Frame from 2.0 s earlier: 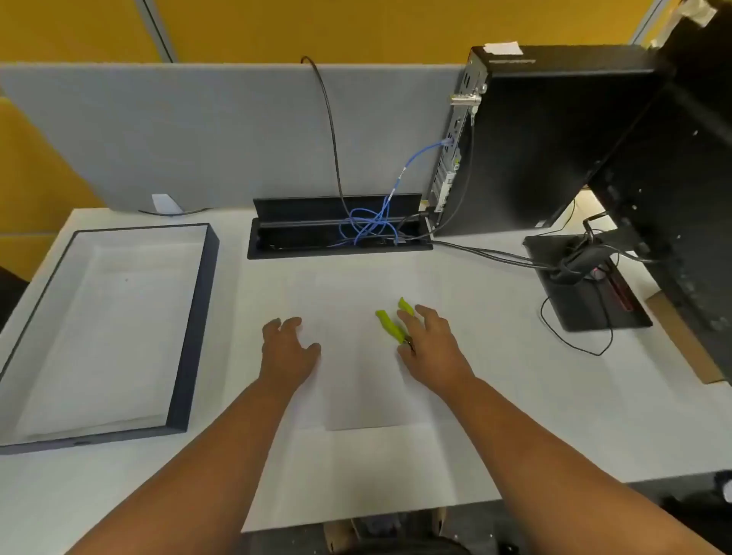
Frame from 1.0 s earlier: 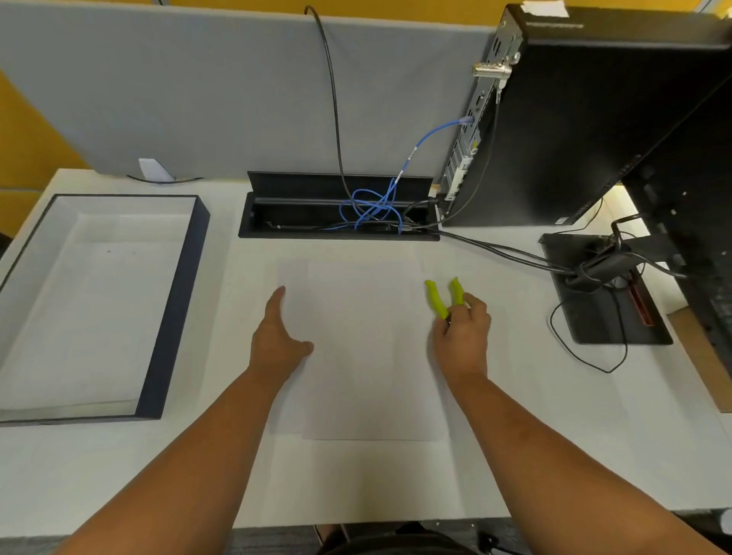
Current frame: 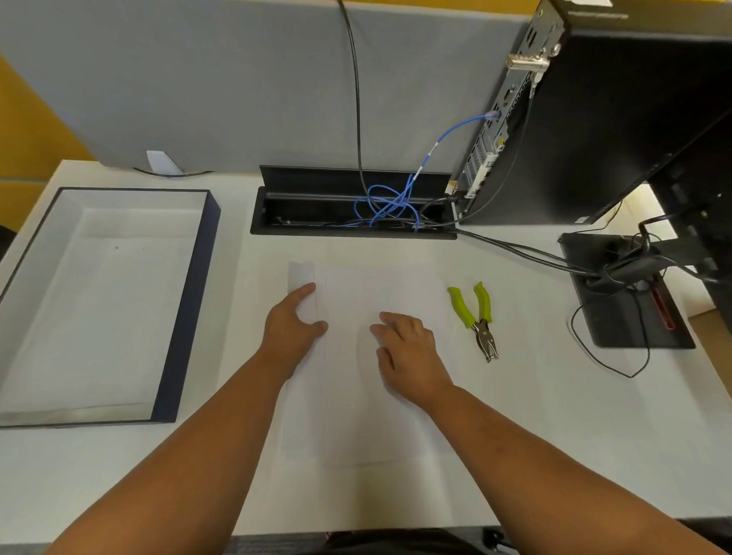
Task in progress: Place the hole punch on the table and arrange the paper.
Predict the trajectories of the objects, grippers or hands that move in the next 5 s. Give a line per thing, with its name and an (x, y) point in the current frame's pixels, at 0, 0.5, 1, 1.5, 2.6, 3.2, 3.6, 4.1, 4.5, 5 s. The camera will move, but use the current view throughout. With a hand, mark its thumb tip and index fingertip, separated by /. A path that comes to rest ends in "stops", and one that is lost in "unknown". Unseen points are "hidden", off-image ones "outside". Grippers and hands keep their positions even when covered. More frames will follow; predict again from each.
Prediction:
stack of white paper sheets: (364, 360) (365, 373) (364, 376) (363, 379) (369, 378) (365, 371) (362, 373) (354, 352) (357, 292) (355, 275)
left hand: (327, 321)/(315, 285) (330, 334)/(323, 299) (326, 334)/(323, 306) (324, 336)/(319, 309) (312, 321)/(287, 283) (313, 305)/(318, 310) (329, 312)/(309, 290) (308, 307)/(289, 279) (291, 263)/(280, 227) (290, 248)/(273, 211)
right hand: (384, 349)/(375, 328) (362, 298)/(355, 277) (349, 316)/(347, 293) (353, 330)/(353, 298) (358, 294)/(355, 291) (349, 287)/(340, 279) (347, 281)/(342, 264) (391, 287)/(415, 248) (414, 257)/(418, 226) (420, 257)/(435, 213)

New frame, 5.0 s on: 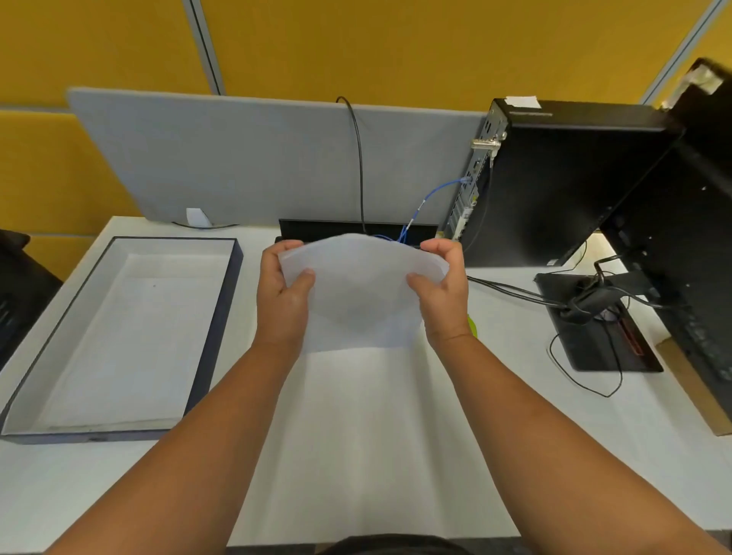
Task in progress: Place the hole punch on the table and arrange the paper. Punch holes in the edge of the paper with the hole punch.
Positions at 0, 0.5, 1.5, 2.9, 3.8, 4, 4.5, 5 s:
green-handled hole punch: (472, 327) (472, 327) (472, 327) (472, 327) (472, 327) (472, 327) (457, 337) (413, 294)
stack of white paper sheets: (360, 295) (359, 300) (365, 352) (365, 415) stops
left hand: (311, 274)/(301, 245) (308, 271)/(300, 251) (316, 284)/(307, 275) (318, 340)/(321, 326) stops
right hand: (411, 281)/(421, 246) (425, 253)/(436, 217) (420, 269)/(407, 256) (411, 333)/(400, 322) (412, 332)/(403, 327) (414, 332)/(404, 327) (435, 332)/(440, 315) (415, 302)/(429, 288)

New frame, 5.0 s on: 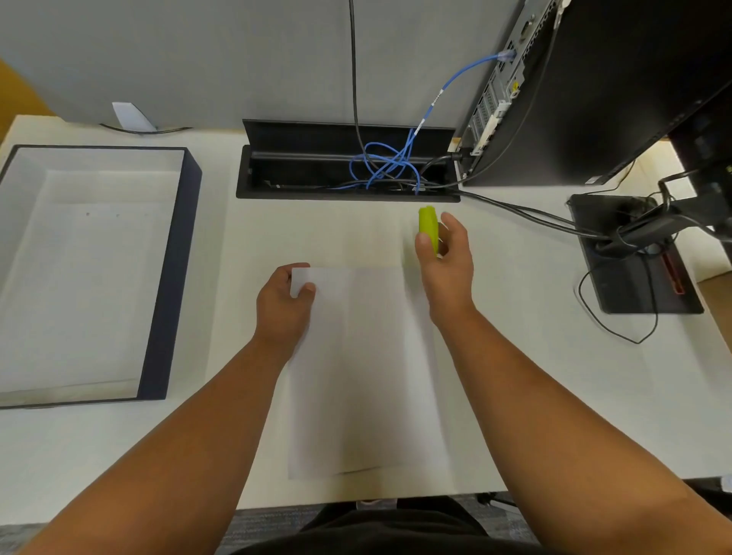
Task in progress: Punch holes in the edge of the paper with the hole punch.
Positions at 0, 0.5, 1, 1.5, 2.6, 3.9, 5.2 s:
green-handled hole punch: (430, 235) (374, 242) (346, 223) (331, 226) (321, 235) (309, 214) (335, 246)
stack of white paper sheets: (366, 367) (363, 368) (360, 368) (359, 368) (362, 378) (369, 375) (361, 388)
left hand: (310, 284)/(306, 266) (310, 285)/(307, 268) (313, 286)/(315, 272) (314, 284)/(314, 270) (328, 285)/(320, 275) (340, 290)/(332, 278) (332, 293)/(324, 281)
right hand: (424, 236)/(442, 217) (385, 225)/(378, 212) (356, 212)/(361, 198) (344, 211)/(341, 205) (332, 223)/(335, 224) (318, 230)/(323, 232) (337, 228)/(333, 229)

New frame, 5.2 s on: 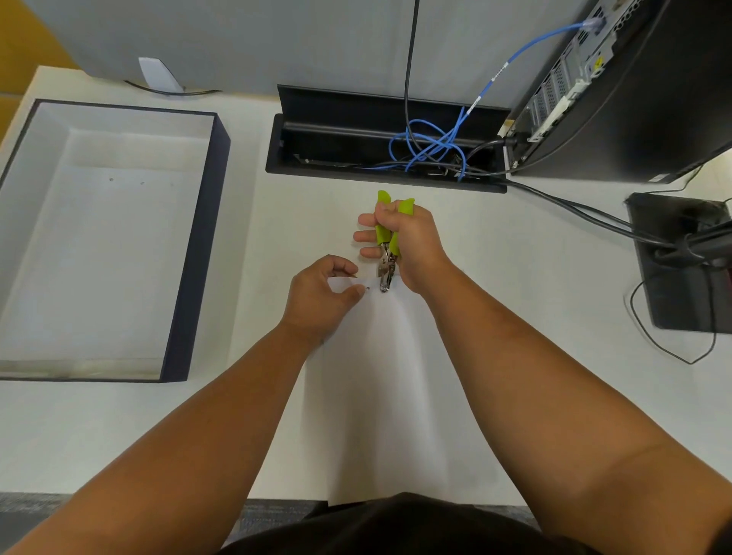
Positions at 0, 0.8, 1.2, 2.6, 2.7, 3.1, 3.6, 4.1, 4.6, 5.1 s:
green-handled hole punch: (389, 243) (404, 242) (402, 242) (403, 220) (403, 220) (405, 217) (414, 234) (437, 237) (435, 236) (439, 221)
stack of white paper sheets: (389, 387) (388, 387) (388, 387) (400, 376) (401, 376) (393, 376) (397, 379) (396, 379) (397, 379) (406, 379)
left hand: (364, 283)/(356, 270) (362, 281)/(355, 270) (362, 280)/(354, 271) (392, 275)/(391, 280) (397, 275)/(390, 279) (396, 277)/(392, 274) (390, 276)/(384, 271) (389, 275)/(383, 270) (387, 273)/(383, 270) (413, 278)/(405, 273)
right hand: (375, 214)/(370, 215) (390, 209)/(389, 216) (392, 207)/(390, 216) (387, 205)/(388, 214) (386, 207)/(388, 215) (387, 208)/(390, 211) (397, 206)/(396, 212) (423, 204)/(431, 212) (426, 210)/(421, 203) (422, 203)/(422, 206)

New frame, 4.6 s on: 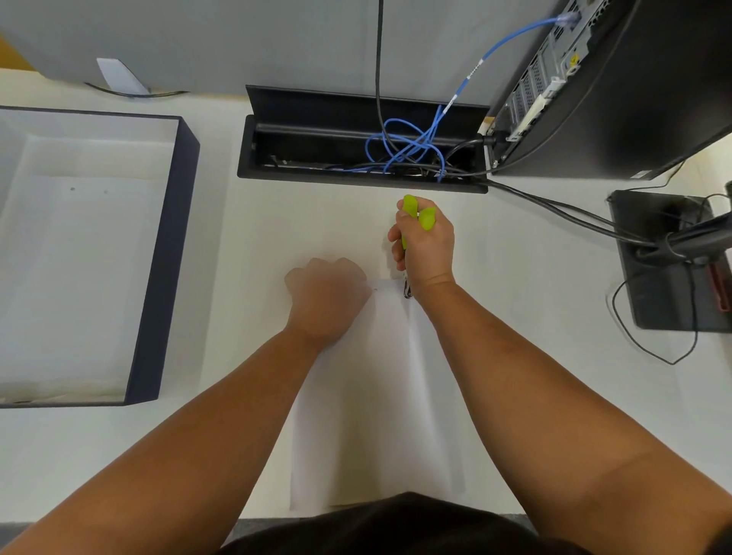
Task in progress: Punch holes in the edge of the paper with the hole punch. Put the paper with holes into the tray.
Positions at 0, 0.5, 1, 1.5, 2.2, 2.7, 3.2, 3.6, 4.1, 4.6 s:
green-handled hole punch: (412, 241) (415, 227) (414, 222) (413, 230) (469, 249) (483, 275) stops
stack of white paper sheets: (376, 389) (385, 389) (374, 381) (373, 386) (376, 391) (384, 394) (384, 395) (376, 371) (376, 361) (377, 363)
left hand: (365, 280)/(361, 277) (391, 285)/(384, 279) (408, 286)/(394, 286) (390, 281)/(391, 275) (389, 283)/(391, 278) (390, 282)/(393, 281) (336, 285)/(334, 290) (313, 297)/(316, 300) (303, 311)/(310, 307) (306, 313)/(312, 309)
right hand: (403, 215)/(398, 208) (398, 208)/(398, 211) (398, 213)/(401, 216) (393, 215)/(412, 197) (457, 248)/(476, 230) (443, 279)/(431, 272) (446, 290)/(439, 288) (457, 282)/(451, 280) (441, 306)/(452, 325) (446, 309)/(451, 325)

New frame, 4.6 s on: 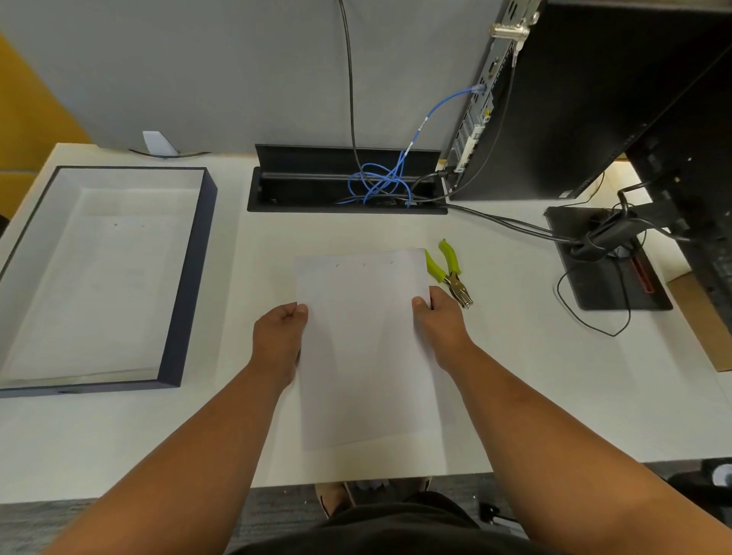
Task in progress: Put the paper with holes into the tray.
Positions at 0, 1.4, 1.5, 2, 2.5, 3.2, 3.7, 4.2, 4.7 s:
stack of white paper sheets: (366, 347) (366, 345) (364, 336) (369, 241) (364, 246) (357, 286) (356, 285) (363, 230) (360, 224)
left hand: (306, 307)/(310, 306) (296, 301)/(304, 315) (298, 292)/(305, 306) (290, 229)/(289, 233) (288, 245)/(286, 248) (282, 245)/(283, 250) (280, 244)/(278, 245) (303, 235)/(288, 228) (300, 235)/(289, 232)
right hand: (420, 299)/(424, 308) (411, 293)/(409, 292) (413, 289)/(412, 279) (421, 237)/(436, 207) (412, 241)/(425, 221) (421, 231)/(425, 256) (404, 251)/(404, 242) (408, 230)/(418, 211) (406, 230)/(415, 213)

